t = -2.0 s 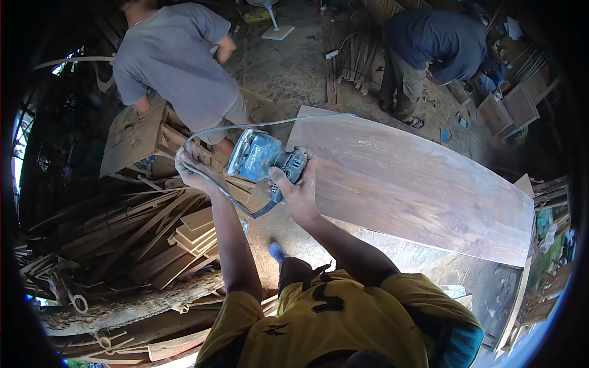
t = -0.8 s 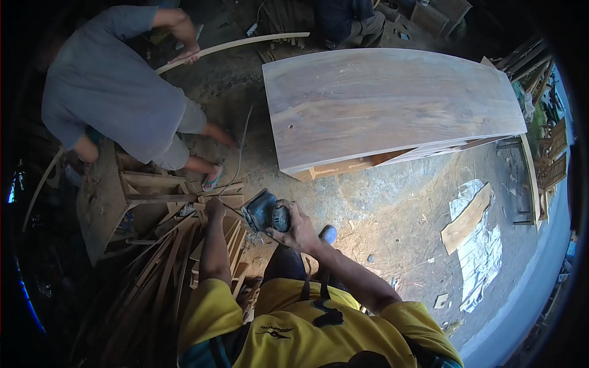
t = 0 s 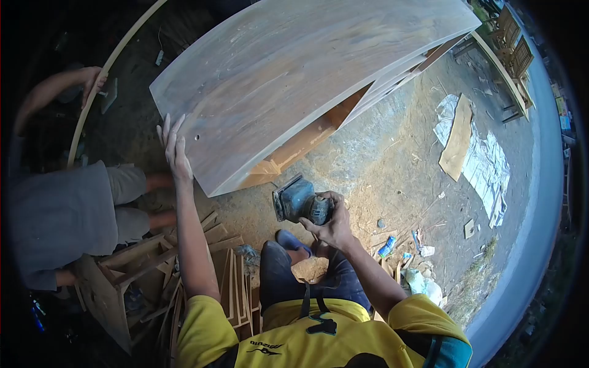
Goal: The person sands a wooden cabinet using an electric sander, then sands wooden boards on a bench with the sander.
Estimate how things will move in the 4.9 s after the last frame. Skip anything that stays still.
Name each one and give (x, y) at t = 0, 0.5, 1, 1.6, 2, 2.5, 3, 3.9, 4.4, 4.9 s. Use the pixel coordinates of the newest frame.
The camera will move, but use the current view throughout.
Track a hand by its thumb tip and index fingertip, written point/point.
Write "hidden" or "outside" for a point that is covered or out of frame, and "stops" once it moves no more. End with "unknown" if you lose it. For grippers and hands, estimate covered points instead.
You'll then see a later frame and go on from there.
blue corded electric sander: (302, 201) (272, 196) (264, 198) (253, 204) (266, 194) (241, 213) (255, 201) (330, 109) (301, 118) (309, 120)
left hand: (180, 137)/(183, 116) (176, 140)/(182, 118) (170, 152)/(185, 131) (176, 156)/(194, 134) (181, 156)/(198, 137) (179, 154)/(195, 134) (179, 152)/(198, 133) (212, 170)/(217, 162) stops
right hand: (301, 220)/(323, 194) (273, 212)/(292, 200) (263, 202)/(273, 203) (255, 204)/(271, 206) (265, 199)/(277, 197) (244, 213)/(258, 218) (257, 202)/(274, 201) (347, 116)/(335, 111) (318, 115)/(303, 115) (327, 117)/(311, 117)

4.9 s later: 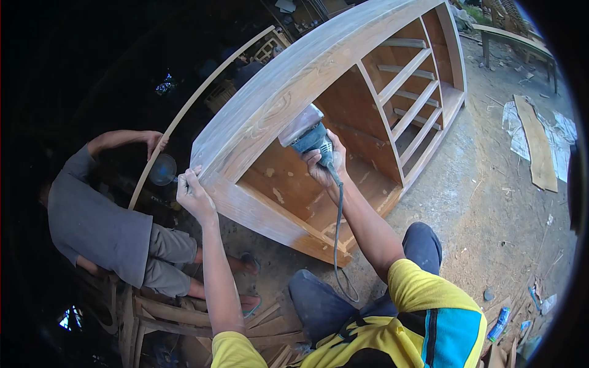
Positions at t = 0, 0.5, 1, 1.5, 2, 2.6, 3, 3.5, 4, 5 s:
blue corded electric sander: (308, 135) (345, 97) (283, 162) (278, 173) (219, 227) (168, 233) (216, 243) (209, 244) (242, 251) (322, 272)
left hand: (188, 171)/(200, 173) (188, 171)/(199, 174) (187, 172)/(197, 173) (176, 181)/(196, 173) (169, 179)/(192, 168) (259, 257)/(247, 238) (229, 291)/(230, 262) (210, 252)/(206, 245) (253, 256)/(231, 254) (316, 276)/(315, 280)
right hand: (330, 129)/(308, 131) (360, 92)/(333, 92) (297, 154)/(268, 161) (300, 168)/(285, 170) (226, 239)/(224, 214) (183, 238)/(147, 224) (237, 261)/(204, 252) (237, 271)/(201, 251) (217, 126)/(232, 119) (228, 107)/(233, 102)

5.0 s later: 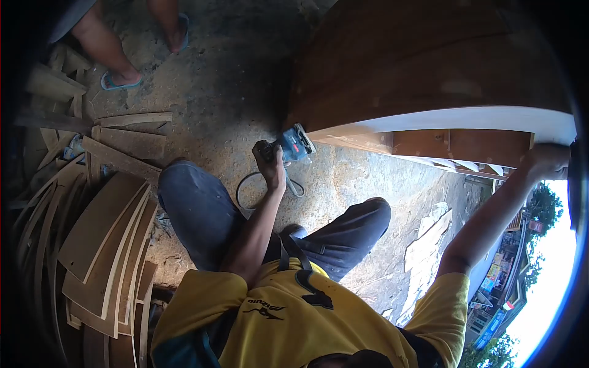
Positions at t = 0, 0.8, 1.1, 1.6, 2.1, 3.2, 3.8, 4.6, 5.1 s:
blue corded electric sander: (289, 147) (458, 72) (490, 41) hidden hidden hidden hidden (374, 72) (481, 21)
left hand: (278, 146)/(268, 144) (445, 55)/outside unknown

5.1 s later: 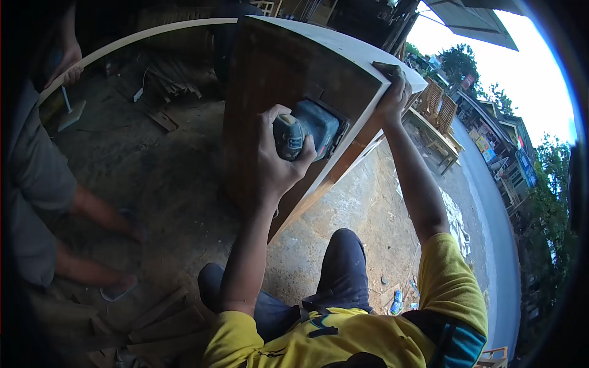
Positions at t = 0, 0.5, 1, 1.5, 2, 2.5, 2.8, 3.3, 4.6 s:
blue corded electric sander: (309, 131) (318, 111) (340, 113) (294, 161) (268, 225) (292, 164) (271, 199) (306, 146) (269, 196)
left hand: (311, 138)/(289, 110) (311, 113)/(295, 84) (340, 120)/(321, 86) (292, 165)/(272, 146) (258, 223)/(249, 224) (292, 166)/(268, 148) (267, 201)/(251, 191) (311, 152)/(285, 124) (262, 196)/(247, 189)

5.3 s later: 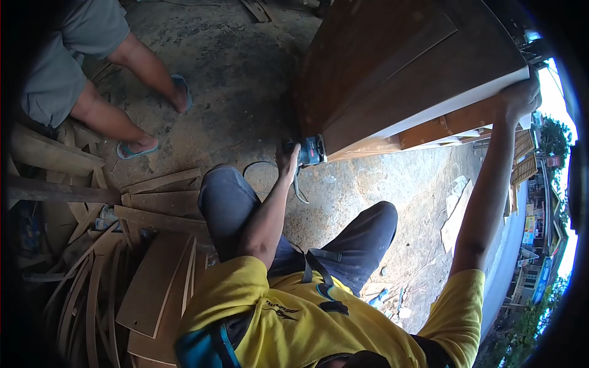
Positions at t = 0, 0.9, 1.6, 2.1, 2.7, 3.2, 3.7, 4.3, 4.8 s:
blue corded electric sander: (306, 151) (309, 136) (312, 146) (386, 81) (314, 149) (318, 198) (361, 204) (419, 159) (411, 155)
left hand: (298, 143)/(290, 141) (302, 131)/(292, 125) (304, 139)/(294, 133) (374, 75)/(364, 46) (308, 141)/(297, 134) (318, 196)/(306, 181) (355, 206)/(353, 196) (536, 76)/(533, 52) (524, 45)/(505, 22)
right hand: (532, 73)/(521, 58) (501, 52)/(530, 57) (514, 66)/(524, 66) (535, 76)/(519, 62) (537, 77)/(520, 62) (369, 209)/(376, 200) (355, 214)/(366, 203) (400, 173)/(430, 169) (391, 171)/(420, 165)

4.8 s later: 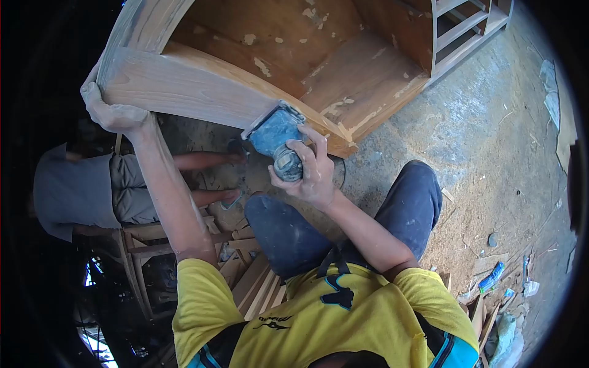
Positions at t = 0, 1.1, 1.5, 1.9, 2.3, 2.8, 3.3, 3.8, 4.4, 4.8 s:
blue corded electric sander: (279, 138) (272, 137) (261, 133) (216, 135) (190, 130) (60, 58) hidden hidden hidden hidden
left hand: (90, 90)/(103, 59) (86, 98)/(105, 62) (81, 109)/(106, 65) (71, 117)/(106, 67) (60, 140)/(107, 69) (199, 266)/(218, 256) unknown
right hand: (273, 168)/(292, 140) (271, 170)/(276, 140) (265, 165)/(266, 131) (228, 161)/(212, 125) (200, 172)/(181, 125) unknown

